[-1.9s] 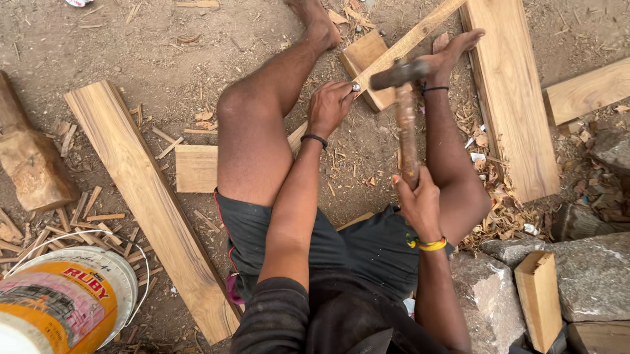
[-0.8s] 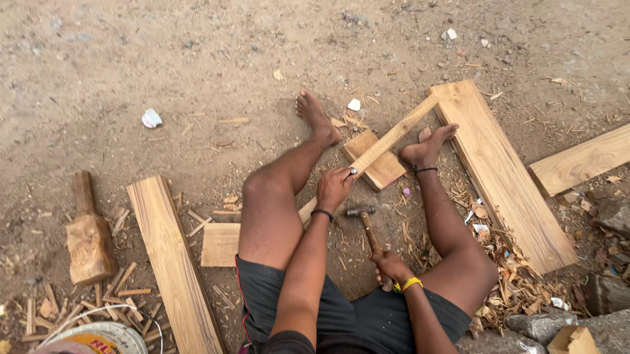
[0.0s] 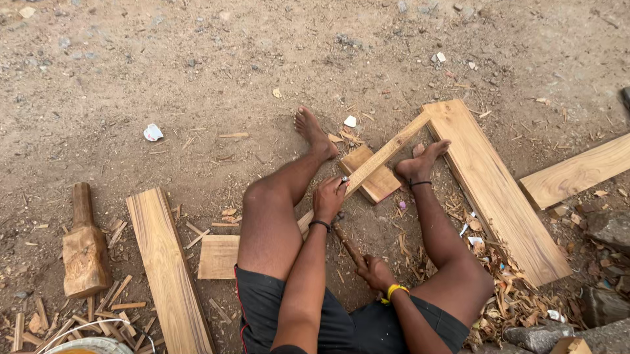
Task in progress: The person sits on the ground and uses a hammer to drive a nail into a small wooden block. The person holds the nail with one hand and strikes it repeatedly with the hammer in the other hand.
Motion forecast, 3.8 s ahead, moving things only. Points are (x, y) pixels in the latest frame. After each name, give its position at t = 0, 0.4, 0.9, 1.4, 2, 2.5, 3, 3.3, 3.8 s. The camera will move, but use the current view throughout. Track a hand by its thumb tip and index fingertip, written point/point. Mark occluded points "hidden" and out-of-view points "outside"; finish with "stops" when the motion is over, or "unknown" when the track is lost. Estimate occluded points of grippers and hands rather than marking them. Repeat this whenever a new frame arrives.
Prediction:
ball-peen hammer with wooden handle: (350, 248) (347, 247) (346, 248) (344, 247) (337, 259) (342, 265) (388, 243) (449, 207) (517, 195)
right hand: (357, 270)/(363, 262) (350, 268)/(360, 264) (350, 267)/(360, 269) (349, 266)/(358, 266) (343, 269)/(351, 265) (346, 275)/(347, 274) (384, 265)/(389, 257) (423, 236)/(438, 233) (470, 189)/(500, 181)

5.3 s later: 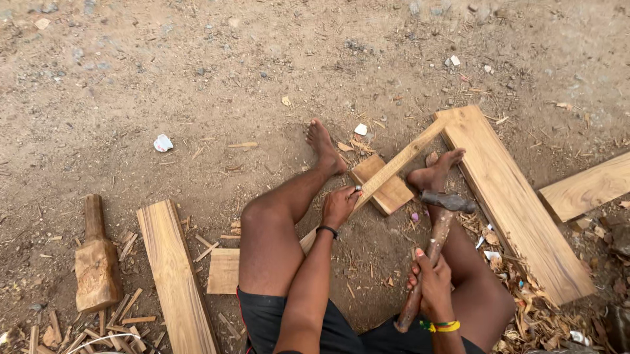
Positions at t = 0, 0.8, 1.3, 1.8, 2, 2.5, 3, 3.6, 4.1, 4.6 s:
ball-peen hammer with wooden handle: (436, 241) (370, 286) (368, 301) (368, 301) (368, 301) (368, 301) (366, 297) (404, 262) (428, 253) (506, 203)
slim metal chisel: (356, 190) (355, 195) (352, 195) (352, 196) (353, 195) (350, 195) (349, 194) (355, 196) (358, 200) (363, 202)
right hand: (417, 255)/(420, 261) (463, 156)/(462, 165) (609, 22)/outside outside (463, 157)/(434, 134) (371, 263)/(377, 266) (355, 268)/(357, 278) (397, 260)/(396, 253) (418, 277)/(421, 278) (485, 214)/(491, 209)

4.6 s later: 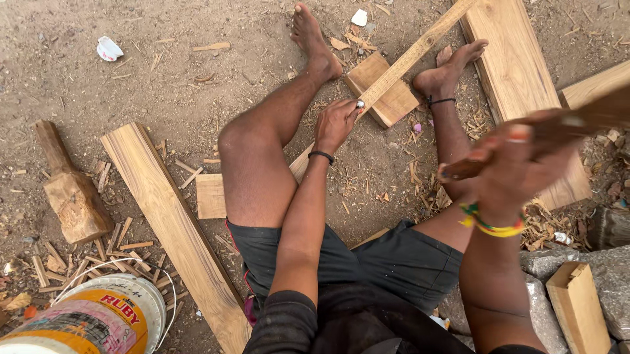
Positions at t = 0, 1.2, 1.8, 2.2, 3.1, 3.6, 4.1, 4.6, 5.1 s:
ball-peen hammer with wooden handle: (576, 122) (399, 139) (407, 175) (413, 178) (423, 155) (526, 109) (403, 131) (551, 151) (386, 124)
slim metal chisel: (359, 105) (359, 109) (352, 107) (338, 106) (346, 110) (347, 114) (351, 114) (353, 113) (355, 118)
left hand: (357, 112)/(359, 104) (359, 119)/(357, 113) (353, 111)/(354, 106) (341, 110)/(339, 106) (346, 115)/(345, 113) (349, 119)/(347, 115) (348, 121)/(351, 115) stops
right hand: (520, 127)/(528, 119) (404, 161)/(418, 152) (392, 183)/(398, 187) (397, 185)/(403, 190) (403, 174)/(410, 179) (465, 126)/(476, 130) (405, 161)/(413, 160) (554, 137)/(542, 145) (399, 150)/(412, 144)

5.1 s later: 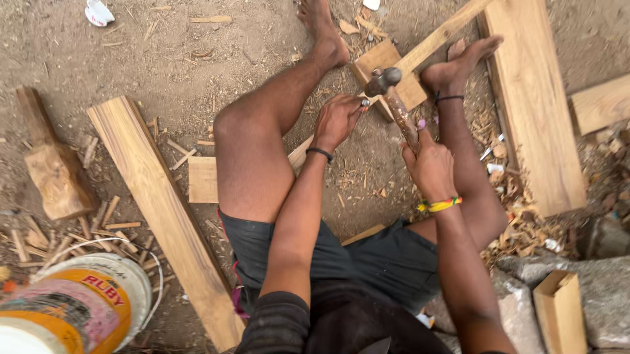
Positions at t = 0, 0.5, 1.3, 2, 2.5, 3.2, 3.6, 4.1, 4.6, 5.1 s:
ball-peen hammer with wooden handle: (402, 116) (521, 107) (407, 167) (579, 135) (396, 135) (498, 105) (420, 133) (518, 116) (421, 142) (475, 107)
slim metal chisel: (364, 103) (362, 102) (346, 98) (354, 96) (353, 99) (357, 101) (353, 102) (361, 103) (335, 91) (344, 96)
left hand: (361, 106)/(365, 98) (362, 109)/(361, 105) (349, 98)/(351, 93) (354, 102)/(354, 99) (349, 106)/(351, 104) (356, 108)/(357, 102) (356, 108)/(356, 105) (358, 110)/(360, 106) (343, 98)/(344, 95) (345, 102)/(345, 98)
right hand: (406, 143)/(421, 138) (459, 134)/(465, 138) (401, 183)/(411, 187) (521, 140)/(517, 148) (398, 160)/(412, 161) (451, 131)/(463, 131) (414, 160)/(425, 162) (466, 140)/(471, 143) (409, 166)/(417, 173) (441, 133)/(448, 136)

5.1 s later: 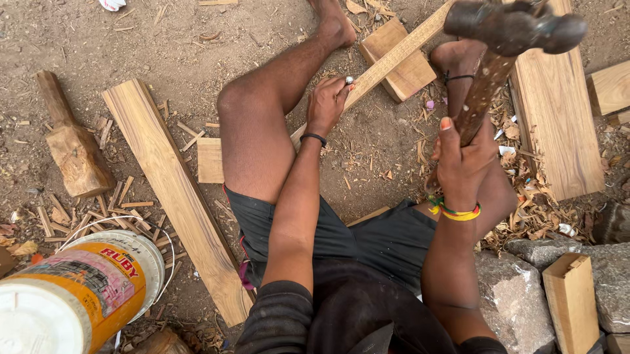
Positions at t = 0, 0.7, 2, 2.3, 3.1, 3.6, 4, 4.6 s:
ball-peen hammer with wooden handle: (482, 88) (434, 96) (540, 92) (536, 82) (377, 175) stops
slim metal chisel: (348, 82) (351, 84) (352, 84) (353, 81) (346, 80) (358, 83) (358, 85) (324, 85)
left hand: (350, 88)/(350, 84) (351, 88)/(351, 82) (351, 90)/(352, 86) (351, 90)/(353, 84) (352, 86)/(351, 81) (360, 89)/(356, 85) (359, 91)/(357, 87) (332, 90)/(333, 86)
right hand: (447, 116)/(455, 119) (422, 129)/(437, 126) (486, 108)/(483, 114) (470, 109)/(477, 108) (389, 129)/(419, 110) (534, 11)/(519, 24) outside (389, 127)/(382, 138)

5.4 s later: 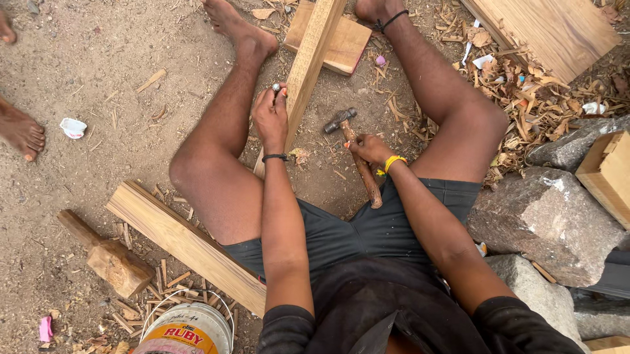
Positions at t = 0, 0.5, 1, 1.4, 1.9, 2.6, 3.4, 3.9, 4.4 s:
slim metal chisel: (276, 91) (274, 89) (273, 91) (269, 88) (278, 86) (272, 77) (270, 74) (286, 81) (292, 80)
left hand: (282, 93)/(282, 85) (280, 91)/(279, 84) (278, 92)/(278, 85) (275, 90)/(274, 83) (282, 88)/(281, 83) (277, 79)/(277, 71) (277, 75)/(276, 67) (289, 82)/(289, 76) (294, 84)/(295, 81)
right hand: (347, 146)/(358, 143) (345, 146)/(355, 145) (346, 147)/(356, 145) (349, 146)/(356, 147) (345, 149)/(361, 149) (346, 147)/(359, 151) (352, 149)/(359, 149) (352, 150)/(359, 149) (364, 150)/(366, 154)

